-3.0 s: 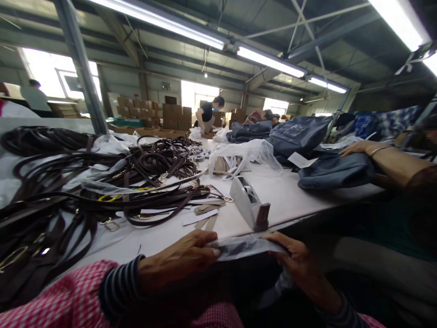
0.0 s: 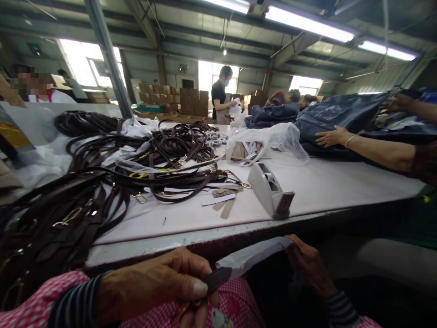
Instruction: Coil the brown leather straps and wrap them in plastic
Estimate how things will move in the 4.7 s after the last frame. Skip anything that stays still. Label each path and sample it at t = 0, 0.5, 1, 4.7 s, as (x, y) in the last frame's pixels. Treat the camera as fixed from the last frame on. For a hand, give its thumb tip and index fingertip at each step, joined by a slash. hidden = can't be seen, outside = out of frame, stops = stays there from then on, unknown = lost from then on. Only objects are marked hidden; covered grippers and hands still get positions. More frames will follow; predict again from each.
brown leather strap in plastic sleeve: (247, 258) (241, 234) (266, 267) (226, 228)
left hand: (211, 291)/(218, 311) (244, 180)/(245, 174) (240, 256)/(239, 263) (228, 214)/(229, 244)

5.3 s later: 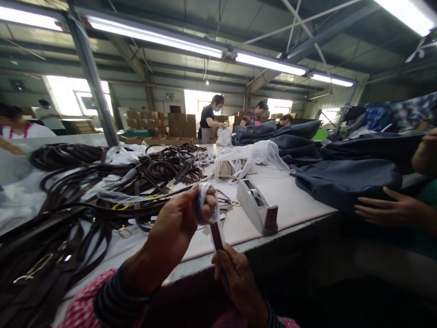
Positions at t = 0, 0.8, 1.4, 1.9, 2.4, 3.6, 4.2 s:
brown leather strap in plastic sleeve: (209, 208) (202, 244) (191, 244) (190, 245) (186, 244) (176, 241) (171, 242)
right hand: (220, 250)/(213, 268) (217, 282)/(216, 259) (203, 257)/(191, 247) (198, 259)/(195, 254) (203, 252)/(188, 250) (182, 247)/(179, 244) (181, 248)/(175, 245)

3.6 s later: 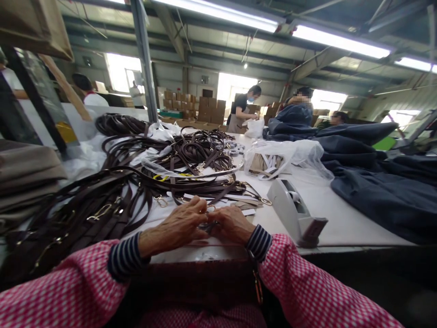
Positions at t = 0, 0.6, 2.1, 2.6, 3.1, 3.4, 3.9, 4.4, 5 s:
brown leather strap in plastic sleeve: (207, 223) (202, 223) (199, 209) (200, 207) (202, 207) (205, 207) (206, 210) (209, 212) (211, 217)
tan and white paper band: hidden hidden (235, 217) (229, 214) (233, 202) (221, 219) (222, 221) (223, 223) (213, 220)
left hand: (206, 232)/(209, 226) (205, 236)/(206, 228) (204, 198)/(205, 206) (199, 198)/(205, 197) (201, 199)/(204, 198) (203, 200)/(206, 200) (206, 204)/(207, 207) (212, 206)/(210, 214) (213, 222)/(211, 226)
right hand: (211, 231)/(208, 226) (210, 231)/(204, 227) (252, 217)/(244, 218) (240, 213)/(239, 216) (238, 208)/(241, 212) (227, 227)/(234, 231) (226, 231)/(232, 234) (224, 215)/(219, 216) (220, 230)/(214, 233)

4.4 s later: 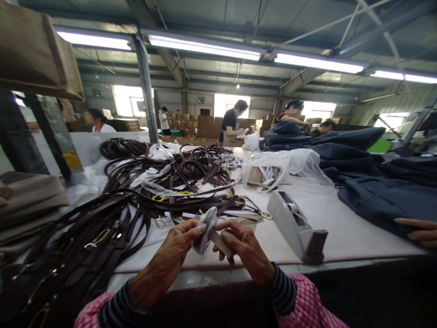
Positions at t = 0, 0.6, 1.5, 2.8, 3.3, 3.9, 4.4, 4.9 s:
brown leather strap in plastic sleeve: (206, 231) (209, 236) (206, 244) (207, 240) (203, 249) (211, 230) (212, 227) (209, 223)
tan and white paper band: (220, 242) (211, 239) hidden hidden (209, 237) (215, 229) (218, 225) (214, 219)
left hand: (208, 224)/(207, 233) (212, 241)/(209, 245) (205, 253)/(210, 217) (215, 247)/(213, 250) (212, 237)/(211, 242) (215, 230)/(211, 228) (219, 228)/(208, 223) (216, 225)/(207, 221)
right hand: (220, 233)/(216, 234) (218, 250)/(213, 253) (211, 246)/(209, 236) (221, 240)/(222, 249) (232, 254)/(214, 233) (325, 216)/(323, 224) (322, 216)/(326, 225) (326, 250)/(336, 271)

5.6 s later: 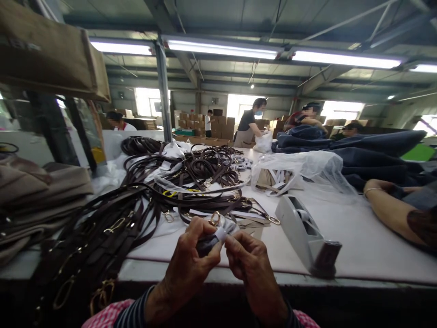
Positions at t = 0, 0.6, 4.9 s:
brown leather strap in plastic sleeve: (216, 237) (198, 243) hidden
brown leather strap in plastic sleeve: (175, 189) (175, 189) outside
tan and white paper band: (221, 234) (202, 232) hidden
left hand: (220, 241)/(216, 240) (197, 230)/(195, 237) unknown
right hand: (226, 235)/(233, 254) (206, 236)/(213, 256) unknown

